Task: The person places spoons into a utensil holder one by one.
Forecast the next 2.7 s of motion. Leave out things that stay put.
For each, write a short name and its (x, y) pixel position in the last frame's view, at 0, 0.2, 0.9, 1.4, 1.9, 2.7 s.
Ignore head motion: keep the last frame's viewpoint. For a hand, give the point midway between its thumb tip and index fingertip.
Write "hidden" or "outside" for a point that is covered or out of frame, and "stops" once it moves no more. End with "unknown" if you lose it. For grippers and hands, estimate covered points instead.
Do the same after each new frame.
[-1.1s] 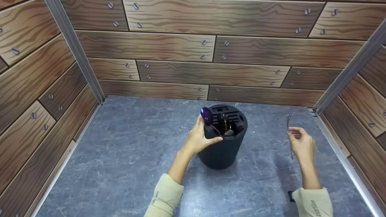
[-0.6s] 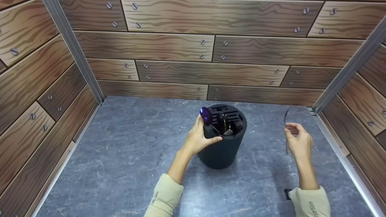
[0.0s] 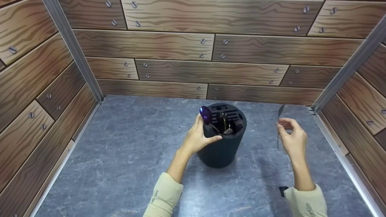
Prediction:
silver metal spoon: (279, 124) (276, 121) (269, 109) (258, 111) (247, 118) (228, 124)
right hand: (282, 124) (280, 122) (271, 114) (261, 114) (251, 121) (256, 129)

